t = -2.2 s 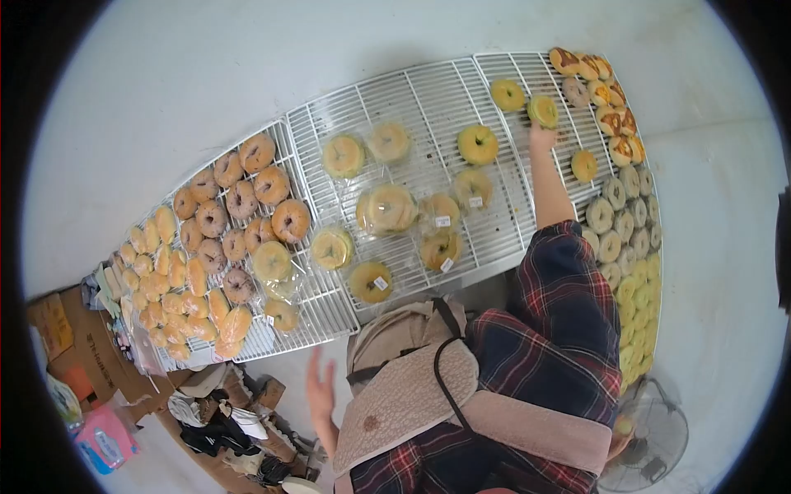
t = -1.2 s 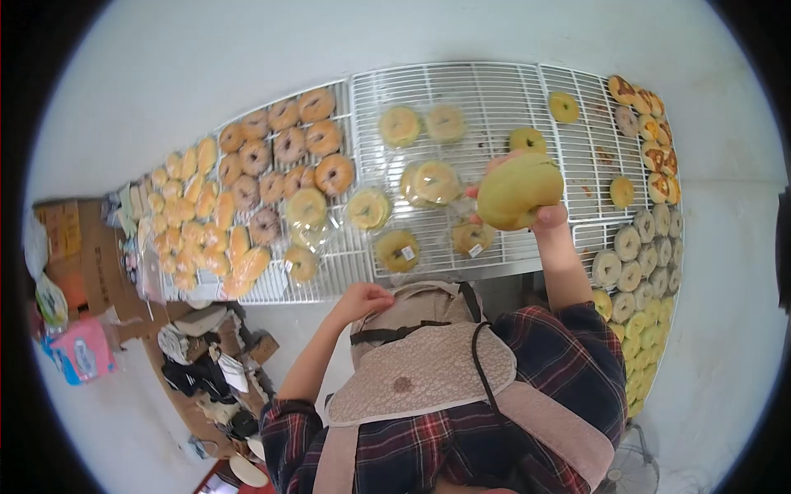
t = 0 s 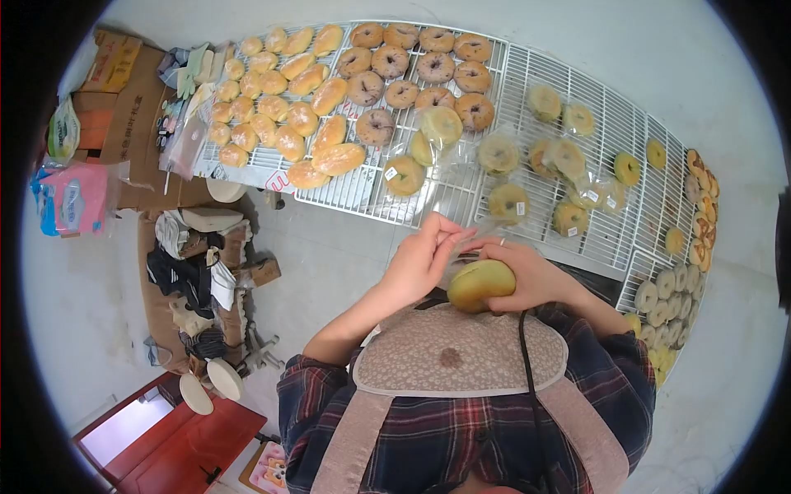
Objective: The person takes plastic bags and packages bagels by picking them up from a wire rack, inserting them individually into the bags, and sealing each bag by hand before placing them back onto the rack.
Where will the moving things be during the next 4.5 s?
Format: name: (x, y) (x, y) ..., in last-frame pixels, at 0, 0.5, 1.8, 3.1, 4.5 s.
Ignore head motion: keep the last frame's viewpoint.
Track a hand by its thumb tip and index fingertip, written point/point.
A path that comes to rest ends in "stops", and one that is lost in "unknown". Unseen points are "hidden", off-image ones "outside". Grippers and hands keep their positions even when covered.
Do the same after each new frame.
green bagel: (481, 285) (488, 231) (498, 200) (577, 193) (531, 200)
clear plastic bag: (467, 222) (467, 197) (495, 189) (572, 196) (529, 200)
left hand: (455, 239)/(453, 233) (465, 239)/(468, 229) (507, 270)/(525, 256) (522, 201)/(521, 187) (522, 240)/(540, 229)
right hand: (489, 299)/(479, 266) (487, 235)/(486, 198) (509, 200)/(527, 160) (582, 233)/(602, 243) (535, 220)/(557, 226)

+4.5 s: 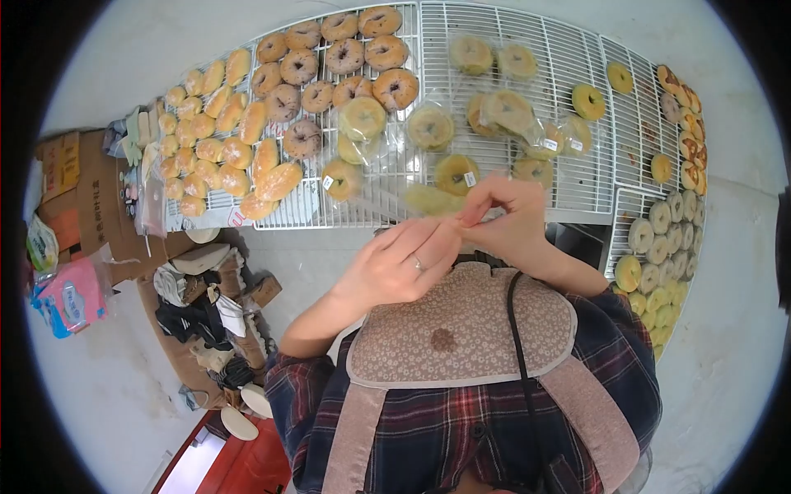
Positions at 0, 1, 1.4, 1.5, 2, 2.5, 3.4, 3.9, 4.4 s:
green bagel: (434, 200) (440, 236) (419, 224) (388, 204) (381, 189) stops
bagged green bagel with label: (430, 126) (430, 126) (430, 126) (430, 126) (430, 125) (515, 106) (504, 180) hidden hidden
bagged green bagel with label: (456, 174) (456, 174) (456, 174) (456, 174) (456, 174) (458, 178) (441, 169) (514, 171) (514, 164)
clear plastic bag: (431, 201) (440, 236) (419, 224) (388, 204) (381, 189) stops
left hand: (432, 250)/(446, 236) (394, 225)/(399, 241) (386, 231)/(385, 238) (368, 218)/(363, 219) (417, 197)/(408, 170) (460, 192)/(445, 154) (421, 181)/(410, 147) (501, 170)/(493, 151) (453, 195)/(446, 166)
right hand: (441, 224)/(473, 223) (475, 218)/(489, 225) (438, 206)/(439, 199) (423, 191)/(423, 179) (421, 146)/(429, 97) (579, 104)/(495, 63) (506, 192)/(511, 182) (601, 179)/(615, 184) (657, 153)/(670, 172)

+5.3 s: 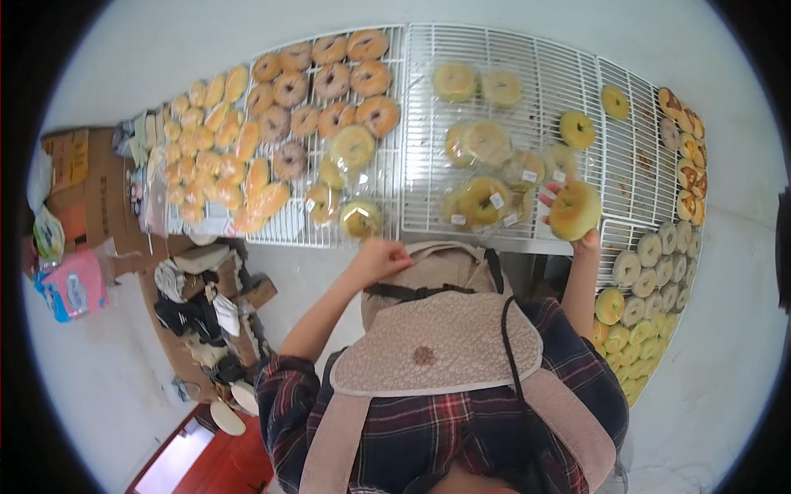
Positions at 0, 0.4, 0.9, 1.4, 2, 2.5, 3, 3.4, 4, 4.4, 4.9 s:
yellow-green bagel: (575, 210) (428, 312) (432, 291) (410, 259) (354, 292) (391, 263) (405, 262) (405, 249) (406, 244) (389, 255) (408, 253)
clear plastic bag: hidden (397, 266) (418, 240) (412, 251) (365, 280) (400, 253) (410, 258) (404, 244) (400, 245) (387, 251) (404, 260)
left hand: (407, 261)/(404, 259) (397, 244)/(392, 235) (401, 288)/(422, 280) (436, 331)/(449, 327) (328, 265)/(341, 191) (369, 229)/(383, 220) (385, 289)/(388, 278) (401, 287)/(414, 280) (357, 290)/(354, 281) (389, 292)/(400, 286) (284, 305)/(271, 285)
right hand: (590, 232)/(568, 177) (445, 320)/(411, 265) (430, 288)/(426, 250) (431, 279)/(425, 228) (389, 294)/(344, 234) (441, 249)/(444, 237) (428, 280)/(461, 297) (417, 266)/(441, 281) (411, 277)/(446, 290) (401, 274)/(421, 280) (411, 292)/(421, 289)

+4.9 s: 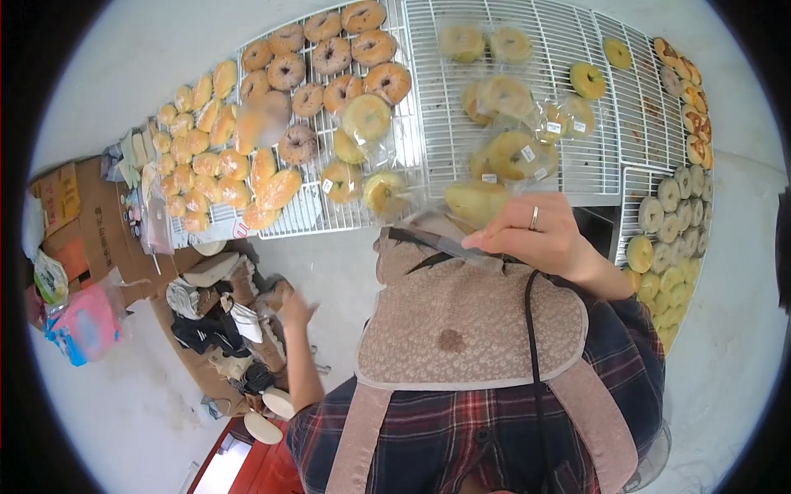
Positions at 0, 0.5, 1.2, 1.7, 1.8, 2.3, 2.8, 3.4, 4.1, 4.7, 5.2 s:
yellow-green bagel: (478, 201) (446, 217) (422, 227) (453, 223) (455, 225) (452, 237) (453, 240) (437, 169) (429, 130) stops
green bagel: (617, 53) (617, 53) (617, 53) (617, 53) (617, 53) (617, 53) (617, 53) (617, 53) (617, 53) (615, 50) (604, 85)
clear plastic bag: (470, 212) (451, 222) (424, 233) (453, 230) (455, 230) (452, 237) (453, 240) (437, 169) (429, 130) stops
left hand: (311, 299)/(294, 280) (437, 247)/(429, 239) (406, 281)/(399, 266) (413, 257)/(411, 243) (415, 253)/(411, 244) (404, 245)/(408, 253) (412, 234)/(415, 261) (423, 233)/(423, 226) (463, 216)/(460, 217) (461, 212)/(460, 208) (454, 212)/(465, 209)
right hand: (482, 248)/(494, 242) (498, 252)/(522, 240) (464, 244)/(461, 224) (488, 249)/(488, 243) (494, 248)/(495, 243) (490, 219)/(483, 219) (489, 225)/(489, 234) (465, 156)/(461, 157) (576, 80)/(601, 70) (604, 49)/(628, 54) (614, 78)/(588, 70)

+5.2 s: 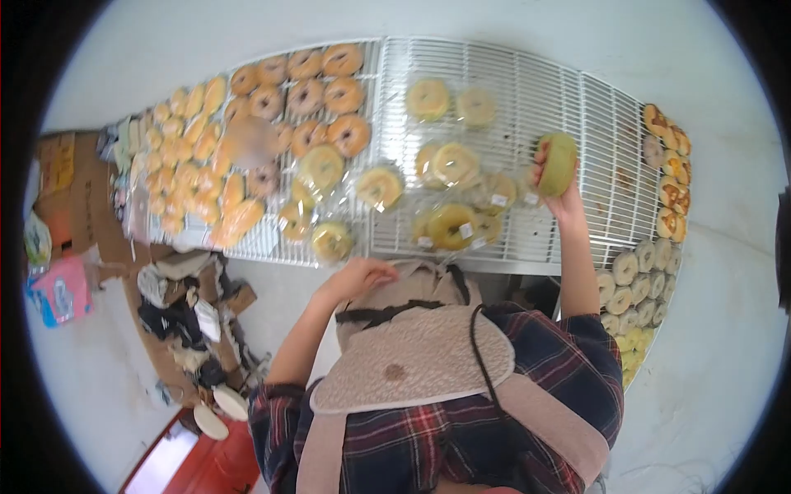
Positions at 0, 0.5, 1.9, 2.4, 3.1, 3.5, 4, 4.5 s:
green bagel: (556, 165) (369, 299) (324, 310) (311, 333) (312, 317) (350, 308) (347, 316) (363, 316)
clear plastic bag: hidden (348, 276) (324, 283) (311, 329) (304, 315) (341, 312) (335, 325) (363, 316)
left hand: (381, 274)/(392, 271) (345, 285)/(352, 266) (309, 318)/(316, 280) (303, 324)/(296, 312) (331, 349)/(332, 344) (311, 346)/(319, 340) (312, 311)/(285, 276) (332, 304)/(333, 313)
right hand: (569, 160)/(543, 148) (356, 302)/(361, 284) (369, 276)/(360, 248) (340, 338)/(329, 337) (336, 330)/(346, 329) (352, 334)/(353, 328) (366, 349)/(354, 347) (402, 309)/(413, 310)

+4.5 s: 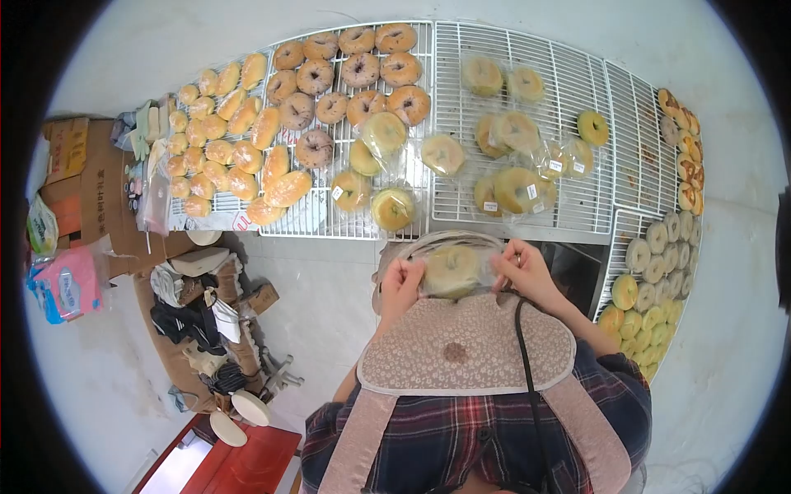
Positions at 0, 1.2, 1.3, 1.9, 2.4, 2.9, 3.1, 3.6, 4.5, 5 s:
green bagel: (452, 269) (427, 163) (371, 209) hidden hidden hidden hidden hidden hidden hidden
clear plastic bag: (452, 269) (423, 162) (371, 209) hidden hidden hidden hidden hidden hidden hidden
bunch of clear plastic bags: hidden hidden hidden (203, 275) (163, 247) (171, 225) (179, 236) (178, 230) (143, 215) (163, 201)
clear plastic bag: hidden (162, 200) (162, 200) (162, 200) (162, 200) (162, 200) (162, 200) (159, 200) (138, 244) (128, 246)
left hand: (415, 259)/(414, 271) (311, 323)/(309, 309) (299, 319)/(301, 309) (209, 285)/(212, 282) (140, 262)/(142, 255) (149, 247)/(153, 232) (160, 220)/(160, 207) (161, 219)/(160, 211) (126, 248)/(128, 247) (124, 262)/(123, 254)
right hand: (495, 256)/(505, 258) (386, 204)/(409, 192) (320, 217)/(334, 197) (182, 258)/(183, 254) (164, 230)/(174, 241) (161, 247)/(169, 243) (164, 250)/(172, 242) (166, 242)/(169, 242) (139, 219)/(148, 216) (131, 251)/(126, 235)

